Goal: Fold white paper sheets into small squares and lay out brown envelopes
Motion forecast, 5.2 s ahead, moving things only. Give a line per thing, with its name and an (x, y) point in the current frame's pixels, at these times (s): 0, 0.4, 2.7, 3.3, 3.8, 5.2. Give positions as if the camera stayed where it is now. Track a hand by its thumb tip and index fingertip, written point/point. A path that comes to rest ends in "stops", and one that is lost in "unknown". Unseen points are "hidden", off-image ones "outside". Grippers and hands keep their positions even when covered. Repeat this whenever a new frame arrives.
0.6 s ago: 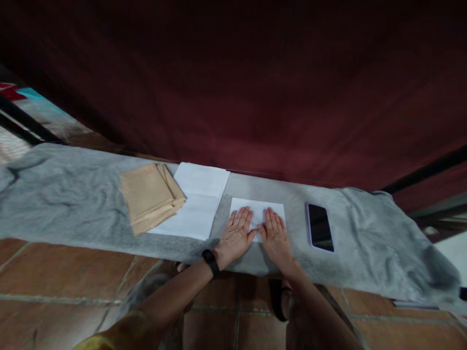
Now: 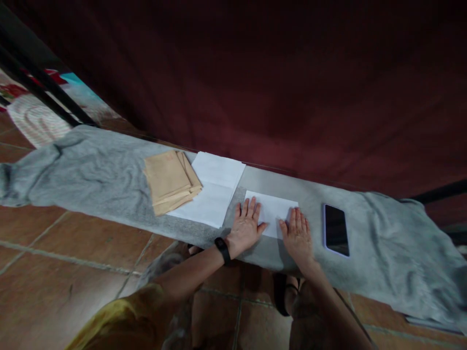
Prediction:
left hand: (266, 224)/(261, 205) (249, 200)/(245, 194) unknown
right hand: (281, 226)/(292, 210) (282, 221)/(295, 208) (293, 214)/(294, 203) (268, 214)/(272, 202) (286, 216)/(293, 205) (269, 210)/(271, 199)

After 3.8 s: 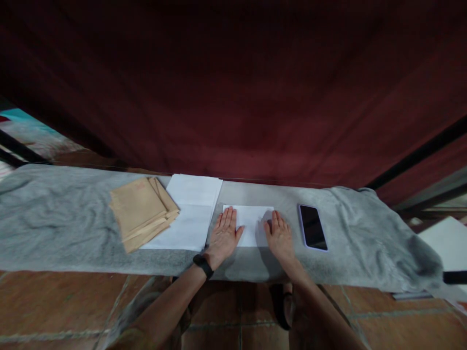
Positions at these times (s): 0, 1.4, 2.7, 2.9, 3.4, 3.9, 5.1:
left hand: (242, 228)/(237, 211) (246, 226)/(246, 211) (243, 237)/(245, 219) (242, 236)/(240, 218) (237, 235)/(232, 217) (249, 234)/(253, 216) (235, 212)/(235, 203)
right hand: (267, 224)/(272, 212) (250, 222)/(252, 210) (245, 237)/(249, 219) (250, 238)/(255, 219) (261, 238)/(270, 220) (249, 232)/(251, 215) (256, 228)/(262, 213)

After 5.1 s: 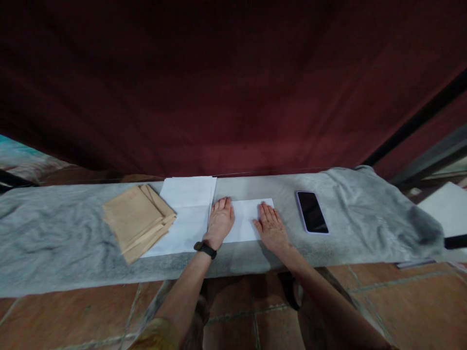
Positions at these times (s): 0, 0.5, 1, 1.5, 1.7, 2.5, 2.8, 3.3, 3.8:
left hand: (232, 208)/(231, 199) (228, 212)/(227, 213) (216, 196)/(222, 203) (234, 211)/(232, 201) (230, 215)/(227, 201) (250, 223)/(246, 207) (256, 230)/(251, 212) (259, 237)/(254, 218) (260, 239)/(252, 211)
right hand: (255, 222)/(260, 206) (254, 227)/(256, 210) (252, 229)/(243, 216) (273, 211)/(273, 208) (273, 219)/(275, 210) (272, 226)/(273, 213) (273, 226)/(273, 213) (268, 223)/(274, 206) (274, 217)/(279, 198)

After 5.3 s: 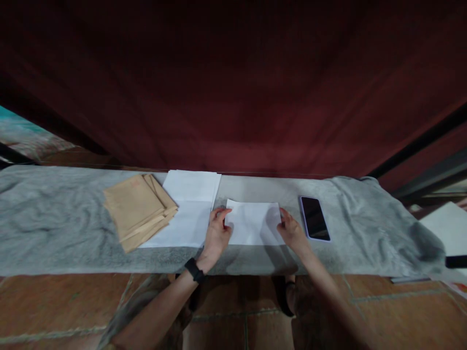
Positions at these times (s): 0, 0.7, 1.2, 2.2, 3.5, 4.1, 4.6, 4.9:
left hand: (225, 227)/(232, 211) (253, 237)/(251, 219) (245, 234)/(240, 216) (246, 221)/(248, 205) (242, 223)/(233, 207) (245, 226)/(239, 209) (252, 229)/(247, 211) (247, 229)/(241, 211)
right hand: (282, 225)/(278, 209) (254, 227)/(252, 212) (260, 228)/(265, 212) (251, 220)/(252, 207) (257, 226)/(261, 209) (257, 231)/(259, 214) (259, 231)/(261, 214) (261, 230)/(267, 213)

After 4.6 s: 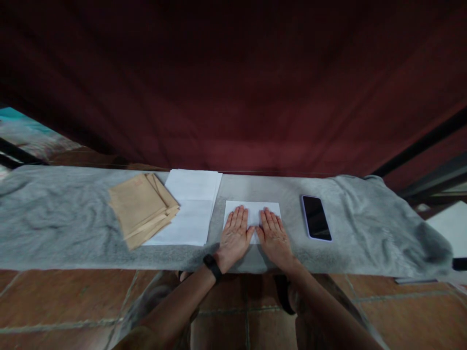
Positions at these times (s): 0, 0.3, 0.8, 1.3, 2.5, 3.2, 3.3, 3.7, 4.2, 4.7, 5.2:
left hand: (252, 228)/(247, 210) (247, 228)/(242, 210) (245, 228)/(237, 211) (245, 228)/(235, 211) (246, 222)/(246, 208) (247, 219)/(245, 205) (246, 219)/(242, 205) (245, 226)/(245, 210) (247, 223)/(245, 207) (245, 221)/(241, 206) (247, 224)/(246, 208)
right hand: (259, 229)/(262, 213) (262, 229)/(268, 212) (268, 227)/(279, 211) (250, 229)/(255, 213) (251, 219)/(254, 207) (253, 218)/(257, 206) (255, 218)/(261, 206) (251, 223)/(253, 210) (259, 220)/(262, 206) (259, 219)/(264, 205) (256, 225)/(256, 210)

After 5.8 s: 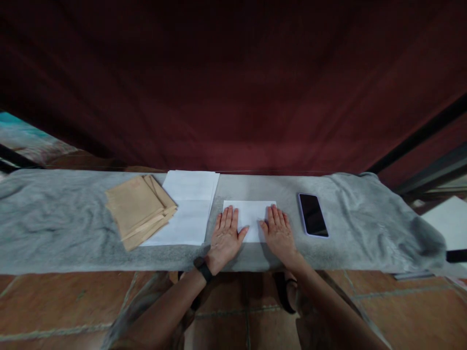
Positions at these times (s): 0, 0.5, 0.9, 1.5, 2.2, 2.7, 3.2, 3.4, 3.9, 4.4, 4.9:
folded white paper sheet: (250, 222) (251, 221) (250, 222) (249, 221) (253, 208) (256, 207) (250, 223) stops
left hand: (245, 228)/(236, 211) (247, 231)/(246, 214) (237, 225)/(231, 209) (227, 211)/(223, 203) (231, 200)/(240, 202) (237, 217)/(234, 200) (227, 224)/(226, 201) (228, 222)/(229, 206) (252, 231)/(254, 215) (255, 245)/(254, 225) (245, 229)/(247, 214)
right hand: (262, 223)/(269, 208) (251, 228)/(253, 212) (258, 225)/(262, 209) (258, 225)/(262, 209) (257, 218)/(253, 204) (281, 208)/(278, 201) (280, 226)/(276, 212) (280, 226)/(275, 215) (251, 220)/(246, 210) (250, 219)/(249, 207) (249, 220)/(249, 207)

